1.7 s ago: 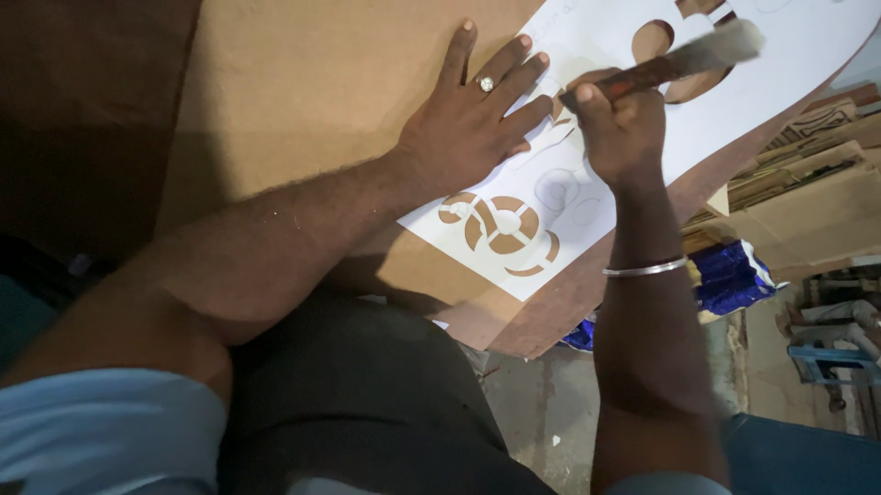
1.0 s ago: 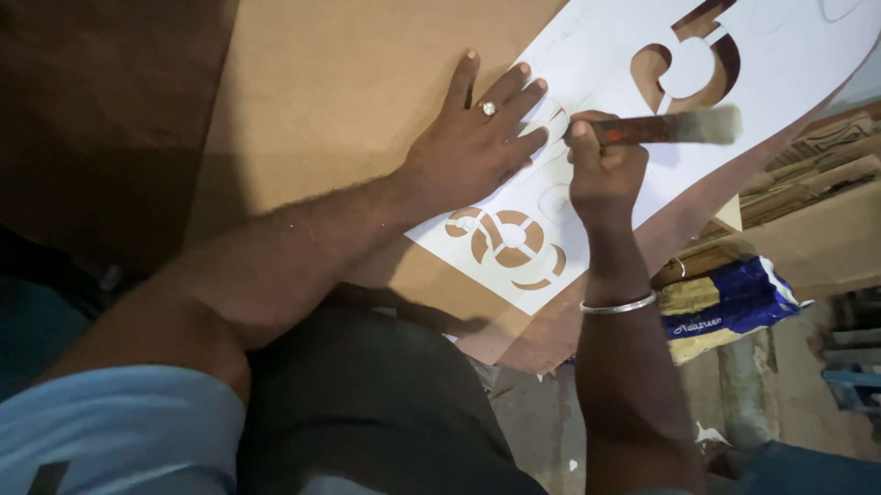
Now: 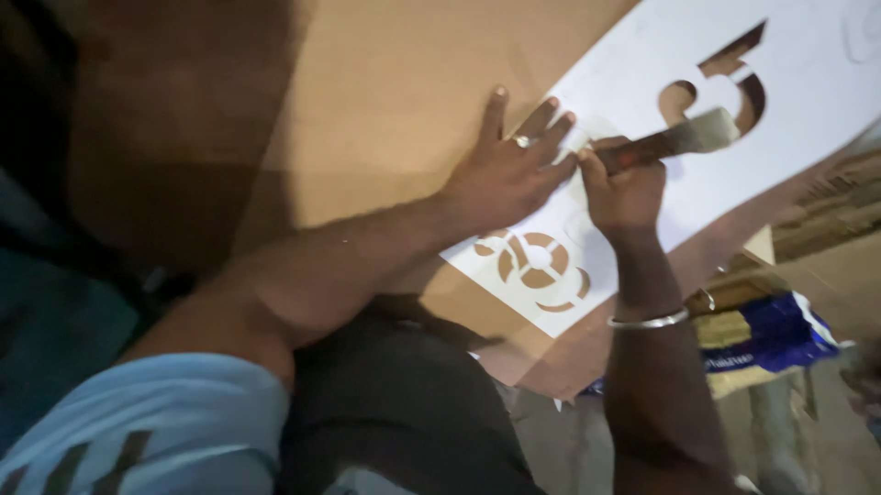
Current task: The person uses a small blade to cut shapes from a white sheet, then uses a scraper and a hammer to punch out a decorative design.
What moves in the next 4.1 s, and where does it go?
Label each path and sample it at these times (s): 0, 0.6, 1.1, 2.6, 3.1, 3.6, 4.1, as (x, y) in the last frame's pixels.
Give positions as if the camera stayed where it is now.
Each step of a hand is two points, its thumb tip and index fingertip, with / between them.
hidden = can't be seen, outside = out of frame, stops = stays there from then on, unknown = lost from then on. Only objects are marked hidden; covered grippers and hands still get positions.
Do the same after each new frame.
flat metal cutting blade with orange mark: (661, 144) (686, 187) (680, 167) (664, 135) (704, 164) (678, 136) (695, 186)
right hand: (581, 152)/(589, 153) (615, 155)/(613, 146) (604, 161)/(605, 158) (593, 153)/(591, 159) (618, 158)/(607, 162) (598, 163)/(602, 176) (607, 189)/(609, 187)

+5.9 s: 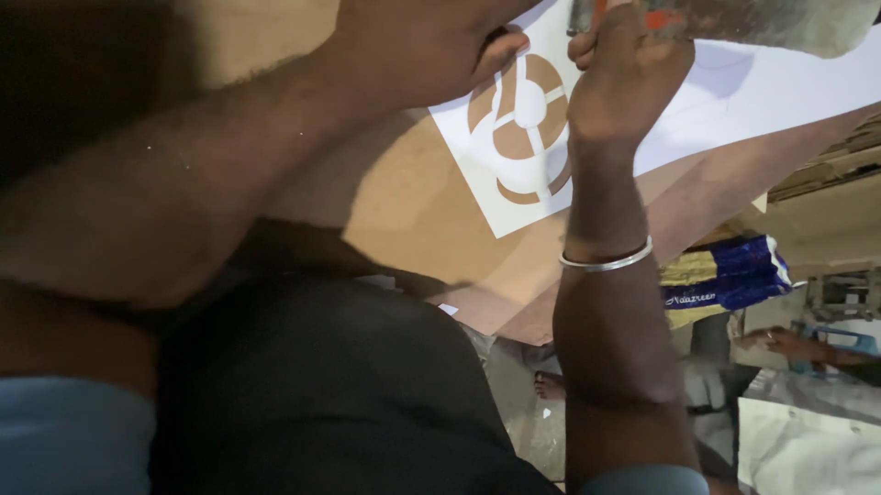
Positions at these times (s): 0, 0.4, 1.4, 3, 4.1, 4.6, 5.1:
flat metal cutting blade with orange mark: (716, 19) (704, 12) outside (566, 9) (559, 8) outside (718, 78)
left hand: (520, 46)/(525, 1) (514, 47)/outside (516, 40)/outside (508, 40)/outside (502, 41)/outside (497, 44)/outside (501, 82)/(528, 11)
right hand: (620, 3)/(597, 34) outside/(591, 21) outside/(593, 22) outside/(587, 6) outside (564, 6)/(570, 7) (593, 72)/(593, 58)

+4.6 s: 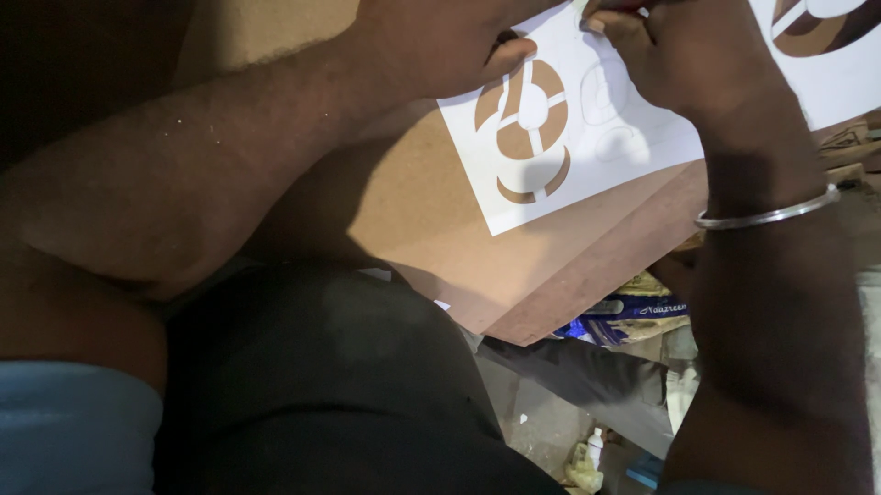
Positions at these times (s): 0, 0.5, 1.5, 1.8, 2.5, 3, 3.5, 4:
flat metal cutting blade with orange mark: (592, 14) (750, 100) (673, 184) (677, 181) (656, 192) (653, 214) (650, 219) (625, 227)
forked white paper cutout: hidden hidden (631, 73) (631, 73) (608, 104) (539, 167) (419, 281) hidden
left hand: (530, 54)/outside (532, 92)/(565, 24) (538, 160)/(558, 93) (541, 162)/(560, 94) (534, 161)/(556, 96) (510, 180)/(512, 156) (458, 263)/(480, 236) (499, 120)/(531, 60)
right hand: (600, 21)/(606, 22) (624, 87)/(625, 73) (621, 139)/(609, 130) (620, 140)/(605, 130) (605, 149)/(602, 138) (606, 179)/(605, 166) (607, 187)/(604, 173) (580, 193)/(582, 179)

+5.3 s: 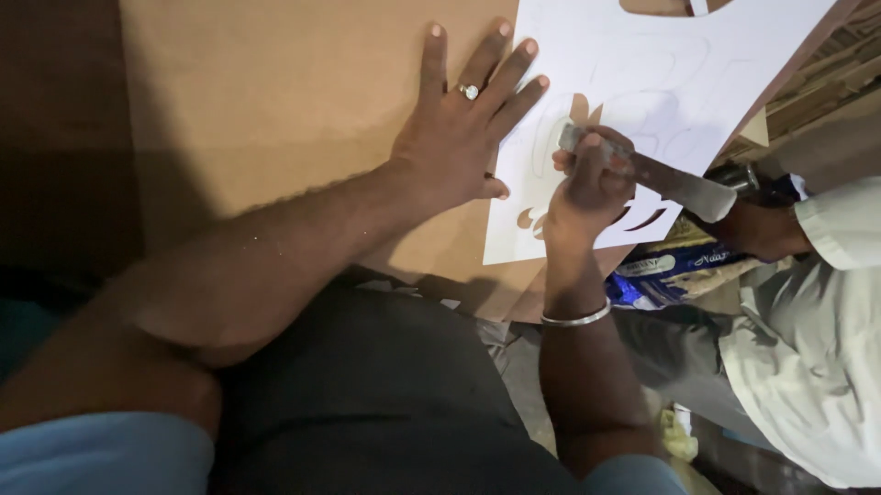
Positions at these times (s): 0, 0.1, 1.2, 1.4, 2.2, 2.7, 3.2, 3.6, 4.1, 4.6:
flat metal cutting blade with orange mark: (647, 170) (643, 169) (641, 159) (643, 154) (633, 160) (630, 167) (624, 173) (621, 176) (617, 182) (610, 187)
right hand: (597, 140)/(587, 132) (595, 139)/(584, 132) (589, 132)/(575, 126) (587, 129)/(575, 128) (577, 138)/(569, 134) (571, 144)/(566, 138) (564, 155)/(562, 149) (561, 165)/(559, 157) (559, 174)/(556, 168) (558, 183)/(553, 180)

